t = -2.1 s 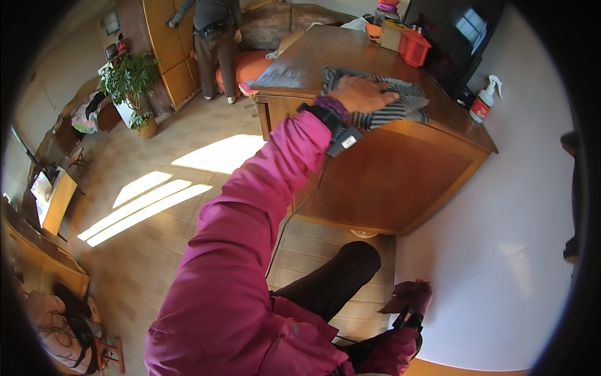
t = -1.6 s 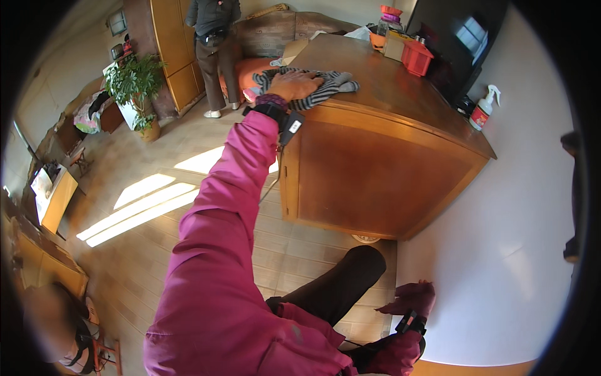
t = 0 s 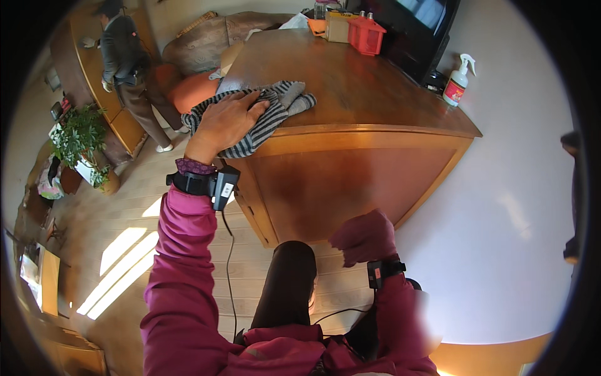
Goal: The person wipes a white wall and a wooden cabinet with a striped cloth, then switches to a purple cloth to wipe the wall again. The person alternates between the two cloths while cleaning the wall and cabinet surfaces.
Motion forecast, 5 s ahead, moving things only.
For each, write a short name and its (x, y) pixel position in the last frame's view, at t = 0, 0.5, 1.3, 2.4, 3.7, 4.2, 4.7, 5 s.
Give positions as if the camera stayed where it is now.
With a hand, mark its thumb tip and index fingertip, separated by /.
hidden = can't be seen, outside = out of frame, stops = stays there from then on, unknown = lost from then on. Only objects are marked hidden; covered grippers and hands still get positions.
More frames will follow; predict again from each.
gray and black striped cloth: (259, 115) (235, 103) (295, 91) (377, 91) (315, 115) (237, 127) (194, 181) (207, 130)
purple cloth: (364, 237) (390, 246) (403, 251) (406, 235) (398, 243) (393, 249) (404, 229) (426, 165)
left hand: (253, 111)/(258, 100) (226, 105)/(232, 96) (309, 92)/(294, 79) (394, 92)/(374, 80) (328, 132)/(334, 102) (227, 140)/(222, 115) (178, 180)/(194, 165) (203, 134)/(219, 127)
right hand: (354, 248)/(354, 235) (374, 245)/(379, 240) (403, 235)/(401, 241) (396, 228)/(400, 230) (380, 256)/(390, 235) (377, 264)/(381, 250) (387, 240)/(394, 229) (408, 158)/(420, 154)

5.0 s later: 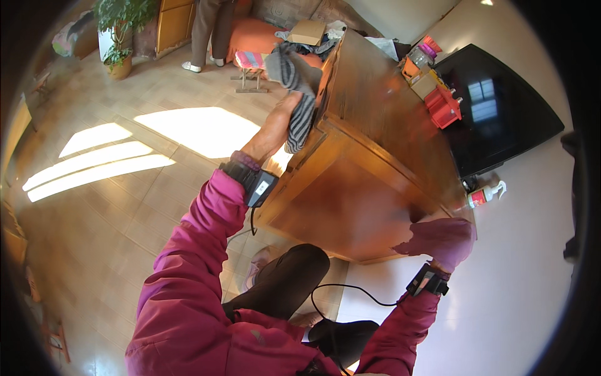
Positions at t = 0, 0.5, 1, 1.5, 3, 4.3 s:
gray and black striped cloth: (299, 92) (319, 89) (308, 104) (292, 129) (264, 187) (292, 135)
purple cloth: (439, 240) (436, 212) (433, 209) (438, 210) (434, 213) (377, 261)
left hand: (294, 93)/(309, 98) (324, 85)/(329, 90) (315, 94)/(323, 110) (296, 122)/(305, 129) (265, 196)/(272, 196) (305, 169)/(318, 141)
right hand: (430, 227)/(440, 230) (433, 184)/(450, 186) (416, 194)/(437, 189) (422, 197)/(441, 194) (420, 195)/(440, 183) (387, 251)/(396, 250)

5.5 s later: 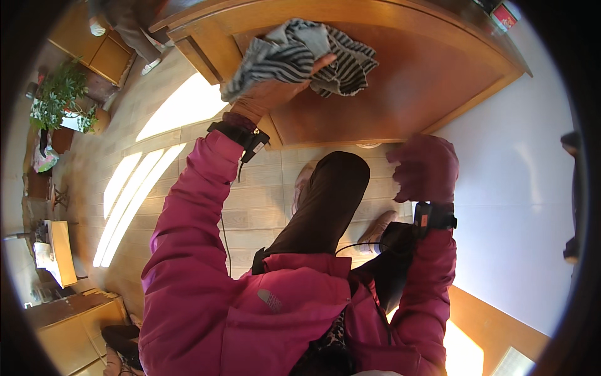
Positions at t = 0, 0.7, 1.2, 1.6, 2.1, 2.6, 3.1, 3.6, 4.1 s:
gray and black striped cloth: (299, 60) (305, 114) (382, 68) (320, 122) (357, 66) (403, 90) (362, 90) (446, 69) (408, 111)
purple cloth: (425, 168) (437, 173) (439, 178) (440, 179) (441, 182) (441, 184) (440, 183) (446, 192) (453, 198)
left hand: (302, 82)/(323, 58) (284, 116)/(302, 109) (379, 91)/(407, 80) (305, 123)/(320, 122) (342, 87)/(365, 80) (386, 101)/(401, 98) (344, 97)/(366, 96) (439, 84)/(462, 81) (388, 105)/(403, 111)
right hand: (401, 181)/(406, 159) (413, 185)/(425, 174) (416, 192)/(425, 175) (420, 197)/(428, 180) (419, 196)/(429, 180) (416, 195)/(428, 180) (415, 196)/(428, 185) (419, 199)/(431, 181) (433, 202)/(444, 180)

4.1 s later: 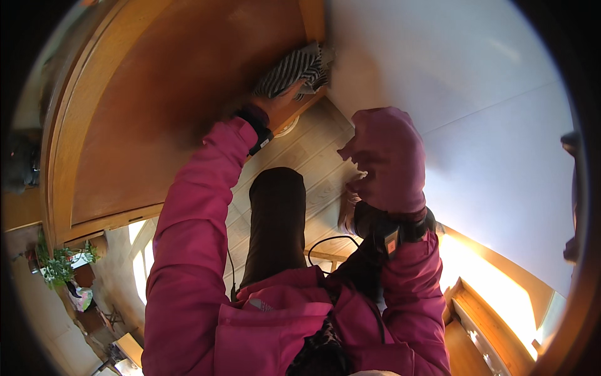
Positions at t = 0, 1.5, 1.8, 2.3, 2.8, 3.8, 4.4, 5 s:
gray and black striped cloth: (295, 71) (204, 184) (198, 221) (224, 191) (246, 174) (137, 221) (127, 193) (196, 220)
purple cloth: (387, 157) (343, 161) (325, 167) (316, 168) (326, 166) (292, 170) (319, 159) (300, 179)
left hand: (269, 84)/(291, 77) (197, 189)/(208, 183) (197, 225)/(192, 224) (228, 193)/(219, 188) (245, 176)/(240, 171) (118, 223)/(121, 218) (140, 202)/(122, 191) (189, 220)/(180, 205)
right hand: (359, 179)/(358, 143) (323, 193)/(318, 168) (310, 192)/(305, 177) (303, 183)/(288, 173) (303, 188)/(300, 165) (263, 158)/(273, 170) (311, 184)/(304, 167) (283, 192)/(291, 181)

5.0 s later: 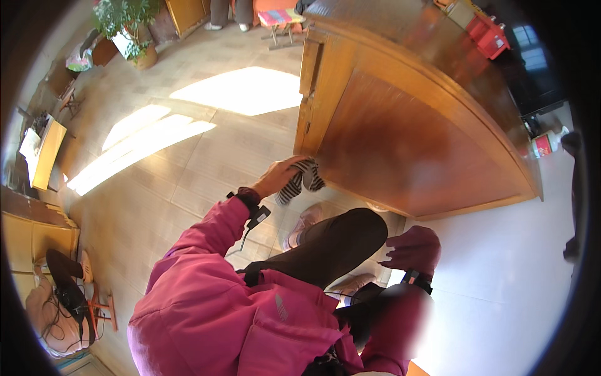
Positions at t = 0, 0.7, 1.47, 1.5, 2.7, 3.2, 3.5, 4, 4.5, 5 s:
gray and black striped cloth: (300, 179) (306, 131) (306, 132) (308, 132) (371, 39) (474, 106) (496, 128) (415, 54) (437, 54) (395, 20)
purple cloth: (413, 250) (415, 257) (414, 257) (414, 257) (414, 259) (416, 260) (417, 260) (413, 256) (413, 262) (423, 275)
left hand: (297, 172)/(307, 158) (274, 115)/(317, 111) (330, 223)/(320, 133) (331, 224)/(315, 124) (395, 61)/(390, 23) (488, 130)/(491, 99) (507, 151)/(510, 125) (439, 58)/(426, 41) (454, 63)/(451, 50) (404, 38)/(406, 28)
right hand: (397, 246)/(405, 246) (412, 242)/(405, 250) (421, 242)/(408, 249) (419, 242)/(407, 249) (394, 256)/(404, 257) (394, 263)/(408, 253) (397, 256)/(413, 245) (387, 262)/(402, 245) (415, 247)/(413, 245) (408, 269)/(420, 264)

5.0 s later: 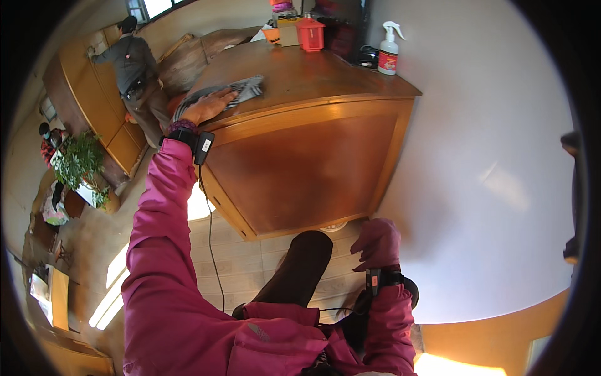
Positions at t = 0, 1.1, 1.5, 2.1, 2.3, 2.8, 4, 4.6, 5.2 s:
gray and black striped cloth: (224, 96) (299, 91) (196, 123) (205, 101) (202, 106) (189, 125) (337, 124) (343, 129) (284, 165)
purple cloth: (377, 243) (374, 243) (373, 240) (353, 235) (352, 236) (369, 237) (370, 242) (350, 247) (371, 243)
left hand: (233, 104)/(236, 93) (317, 100)/(310, 82) (212, 126)/(216, 108) (216, 99)/(214, 95) (210, 108)/(214, 103) (190, 124)/(187, 115) (327, 142)/(325, 138) (337, 141)/(337, 141) (278, 178)/(279, 179)
right hand: (359, 248)/(366, 237) (356, 259)/(359, 245) (349, 248)/(356, 241) (338, 230)/(340, 231) (333, 237)/(338, 236) (367, 217)/(359, 225) (353, 253)/(357, 240) (333, 258)/(335, 246) (348, 245)/(360, 243)

